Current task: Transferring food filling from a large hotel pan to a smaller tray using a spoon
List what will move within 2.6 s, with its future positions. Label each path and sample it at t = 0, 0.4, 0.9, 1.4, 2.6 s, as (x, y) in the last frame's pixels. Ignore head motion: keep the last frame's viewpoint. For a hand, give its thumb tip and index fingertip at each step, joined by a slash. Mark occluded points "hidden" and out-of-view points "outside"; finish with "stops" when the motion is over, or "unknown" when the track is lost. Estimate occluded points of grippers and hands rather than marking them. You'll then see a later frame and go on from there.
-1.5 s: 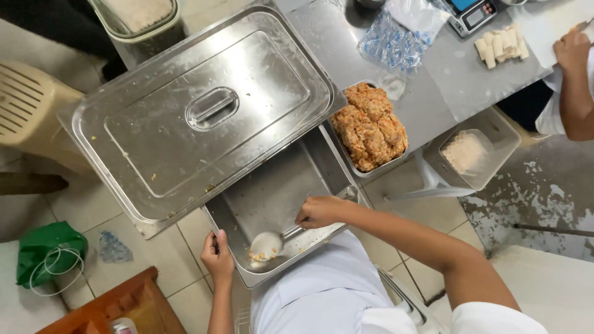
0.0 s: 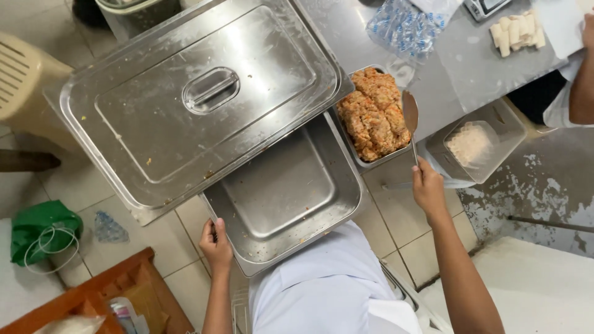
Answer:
metal serving spoon: (413, 137) (338, 183) (258, 168) (263, 170) (263, 170)
left hand: (218, 220)/(221, 232) (219, 220)/(219, 216) (220, 220)/(219, 217) (212, 231)/(200, 226) (221, 222)/(214, 209)
right hand: (416, 167)/(414, 157) (375, 203)/(367, 201) (279, 183)/(270, 171) (258, 234)/(248, 217) (385, 111)/(398, 118)

